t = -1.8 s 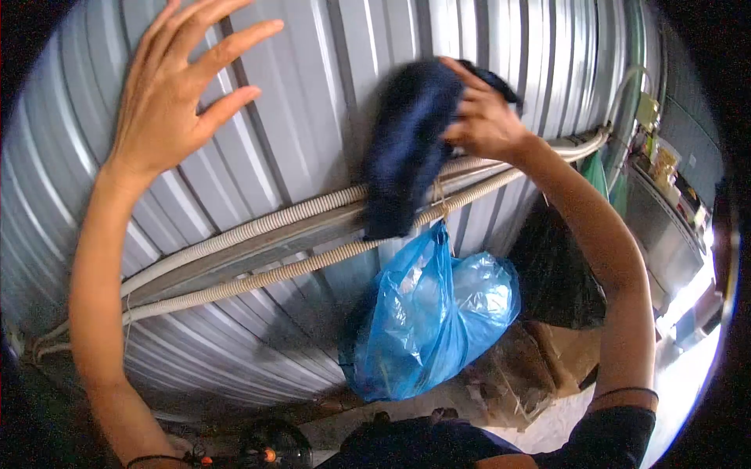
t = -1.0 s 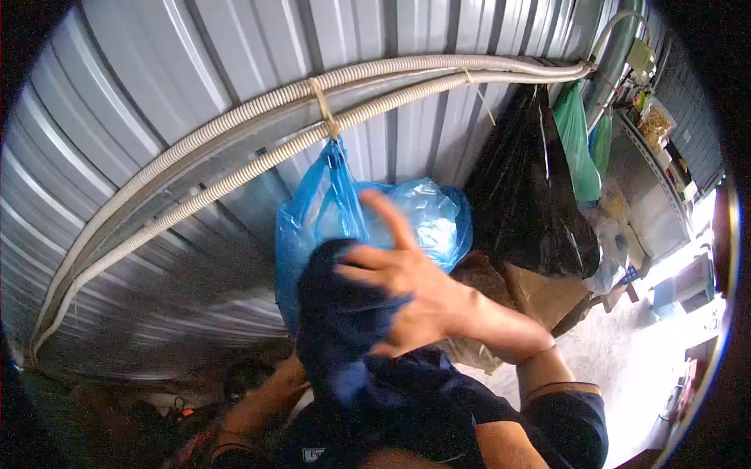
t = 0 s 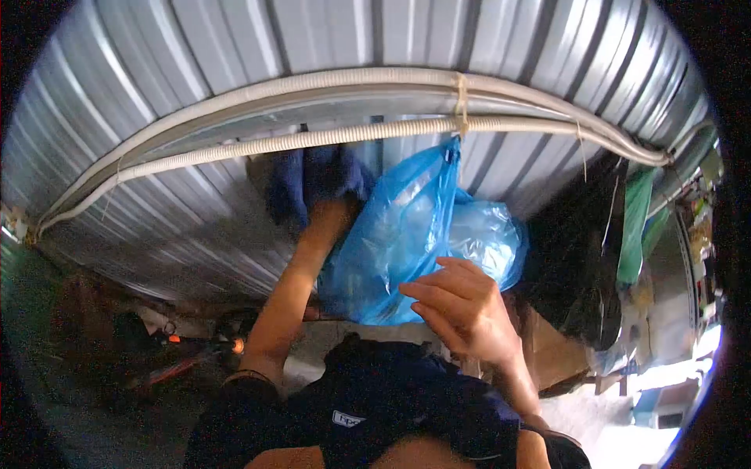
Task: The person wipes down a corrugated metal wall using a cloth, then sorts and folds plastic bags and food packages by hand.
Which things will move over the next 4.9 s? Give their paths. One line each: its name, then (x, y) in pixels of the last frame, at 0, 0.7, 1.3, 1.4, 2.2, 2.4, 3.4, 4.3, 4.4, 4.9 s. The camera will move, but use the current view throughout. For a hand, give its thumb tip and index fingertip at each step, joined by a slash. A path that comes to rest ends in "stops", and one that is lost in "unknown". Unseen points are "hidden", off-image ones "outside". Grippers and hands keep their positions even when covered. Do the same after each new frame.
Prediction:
dark blue cloth: (315, 182) (472, 285) (515, 162) (501, 191) (514, 212) (581, 162) (517, 271) (593, 308) (599, 309) (604, 320)
left hand: (354, 194)/(347, 180) (450, 323)/(473, 284) (434, 85)/(454, 34) (426, 61)/(440, 7) (501, 55)/(536, 26) (499, 54)/(526, 18) (542, 265)/(564, 249) (600, 301)/(589, 298) (610, 306)/(598, 302) (607, 313)/(601, 306)
right hand: (420, 307)/(410, 289) (521, 266)/(509, 253) (491, 185)/(491, 165) (483, 210)/(482, 192) (492, 218)/(498, 199) (543, 147)/(556, 138) (530, 264)/(527, 256) (607, 313)/(611, 294) (610, 314)/(612, 298) (620, 315)/(608, 309)

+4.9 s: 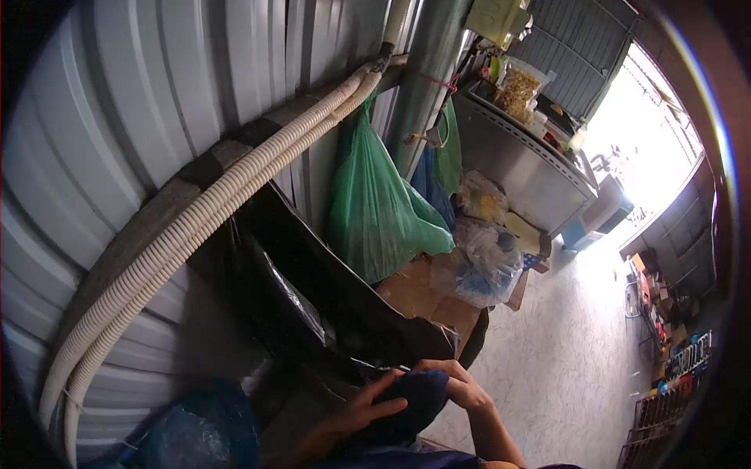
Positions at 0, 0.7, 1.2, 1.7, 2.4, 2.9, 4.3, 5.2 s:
dark blue cloth: (411, 405) (426, 386) (499, 335) (506, 350) (525, 328) (538, 350) (573, 275) (555, 272)
large clear plastic bag with blue contents: (479, 263) (479, 263) (479, 263) (479, 263) (479, 263) (479, 263) (479, 263) (494, 269)
left hand: (407, 400)/(402, 370) (422, 403)/(405, 367) (522, 355)/(488, 332) (529, 378)/(514, 355) (547, 334)/(531, 321) (554, 348)/(539, 354) (570, 275)/(565, 275) (545, 265)/(537, 258)
right hand: (432, 383)/(411, 379) (460, 382)/(440, 369) (497, 304)/(488, 292) (505, 337)/(496, 328) (513, 317)/(506, 327) (524, 328)/(515, 331) (527, 258)/(522, 248) (530, 232)/(527, 229)

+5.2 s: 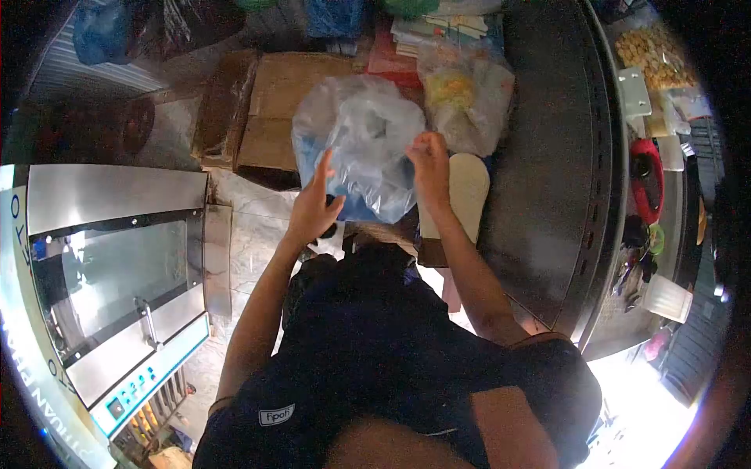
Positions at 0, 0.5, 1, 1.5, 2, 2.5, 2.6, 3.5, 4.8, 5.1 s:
dark blue cloth: (329, 223) (317, 237) (263, 238) (207, 239) (243, 253) (178, 236) (190, 219) hidden (182, 155) (177, 191)
large clear plastic bag with blue contents: (358, 147) (352, 156) (355, 157) (342, 115) (334, 138) (284, 138) (297, 135) (200, 88) (265, 130) (270, 128)
left hand: (343, 198)/(328, 151) (323, 208)/(338, 194) (302, 253)/(300, 242) (165, 236)/(161, 206) (209, 219)/(208, 184) (157, 196)/(158, 160) (181, 182)/(174, 151) (131, 105)/(130, 84) (162, 150)/(173, 116) (182, 183)/(184, 161)
right hand: (410, 153)/(415, 145) (390, 175)/(384, 171) (364, 116)/(369, 97) (546, 3)/outside (483, 25)/(474, 18) (455, 39)/(407, 14) (391, 48)/(380, 39) (299, 11)/outside (333, 112)/(334, 118) (346, 100)/(343, 104)

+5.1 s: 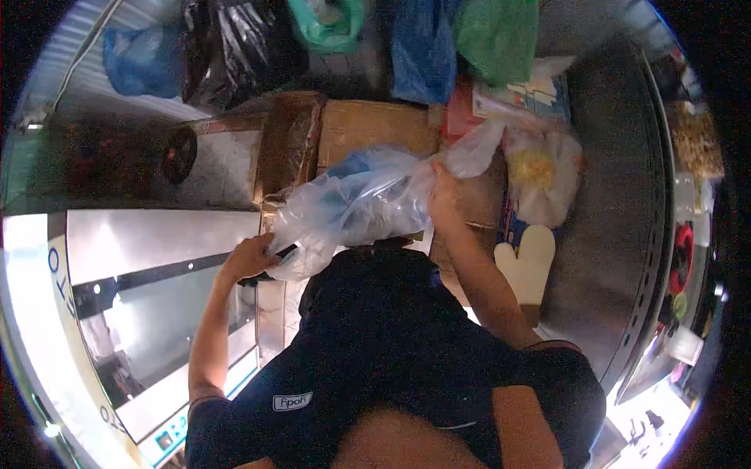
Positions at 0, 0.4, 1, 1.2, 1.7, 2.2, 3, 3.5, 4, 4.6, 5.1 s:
dark blue cloth: (268, 265) (249, 254) (253, 108) (290, 148) (307, 170) (332, 199) (392, 231) hidden hidden hidden hidden
large clear plastic bag with blue contents: (364, 199) (355, 192) (352, 80) (355, 106) (333, 88) stops
clear plastic bag with yellow contents: (537, 170) (537, 170) (537, 170) (537, 170) (537, 170) (551, 165) (478, 141) (378, 166) (344, 167) (363, 152) (394, 170)
flat white pack of plastic bags: (543, 205) (543, 205) (543, 205) (543, 205) (543, 205) (508, 201) (439, 194) (348, 198) (349, 206) hidden hidden
left hand: (274, 258)/(272, 232) (243, 219)/(249, 213) (230, 77)/(234, 72) (291, 117)/(287, 112) (290, 166)/(289, 144) (302, 181)/(303, 162) (406, 226)/(405, 194) (338, 212)/(338, 186) (328, 226)/(330, 201) (349, 198)/(344, 173) (418, 206)/(409, 175)
right hand: (435, 170)/(430, 172) (438, 161)/(433, 165) (409, 80)/(436, 54) (397, 114)/(408, 92) (448, 150)/(477, 123) (545, 181)/(559, 170) (516, 198)/(515, 182) (394, 267)/(400, 171) (351, 236)/(372, 186) (368, 212)/(377, 180) (430, 205)/(424, 180)

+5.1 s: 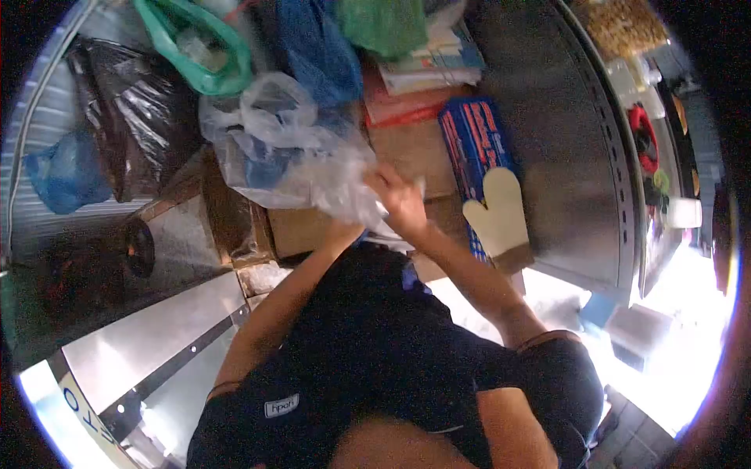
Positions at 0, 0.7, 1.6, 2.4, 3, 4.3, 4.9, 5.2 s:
clear plastic bag with yellow contents: (334, 182) (427, 171) (378, 185) (356, 219) (292, 234) (302, 236) (298, 219) (296, 218)
flat white pack of plastic bags: hidden (382, 201) (388, 221) (388, 221) (374, 196) (439, 196) (442, 196) (427, 124)
left hand: (371, 205)/(351, 179) (329, 204)/(329, 201) (314, 188)/(315, 165) (316, 241)/(319, 218) (270, 262)/(265, 258) (250, 255)/(256, 243) (218, 214)/(237, 194) (218, 216)/(238, 195)
right hand: (382, 199)/(366, 178) (443, 153)/(432, 162) (438, 174)/(418, 175) (341, 234)/(340, 231) (383, 193)/(392, 178) (442, 213)/(451, 186) (450, 191)/(463, 166) (444, 166)/(444, 142)

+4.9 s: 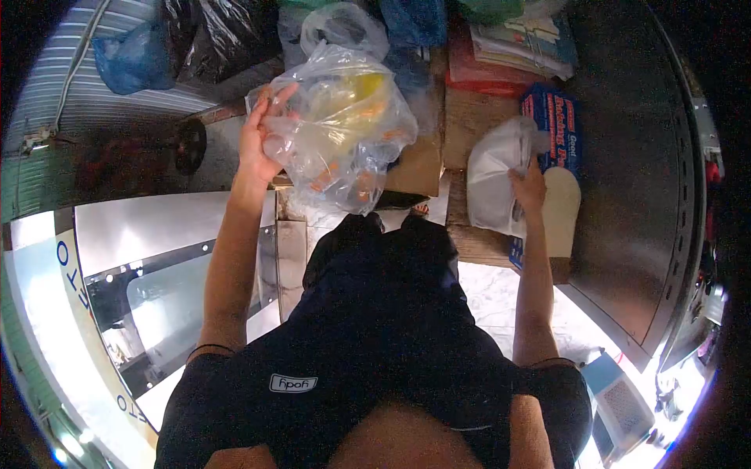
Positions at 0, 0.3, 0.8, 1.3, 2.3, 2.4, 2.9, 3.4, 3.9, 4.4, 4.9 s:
clear plastic bag with yellow contents: (340, 127) (338, 126) (321, 141) (325, 169) (342, 178) (340, 166) (353, 151) (383, 139) (391, 150) (396, 155) (351, 177)
flat white pack of plastic bags: (501, 176) (506, 95) (475, 142) stops
left hand: (261, 99)/(287, 88) (260, 100)/(289, 89) (249, 120)/(263, 113) (290, 108)/(289, 76) (316, 152)/(329, 130) (299, 145)/(311, 124) (347, 152)/(329, 125) (338, 160)/(343, 137) (353, 155)/(355, 164) (356, 168)/(360, 169) (324, 188)/(327, 185)
right hand: (511, 170)/(532, 150) (512, 140)/(519, 115) (463, 144)/(459, 132) (355, 197)/(350, 182) (337, 176)/(342, 162) (345, 165)/(345, 164) (361, 167)/(365, 156) (393, 162)/(402, 149) (399, 157)/(395, 152) (399, 180)/(398, 163) (480, 161)/(473, 159)

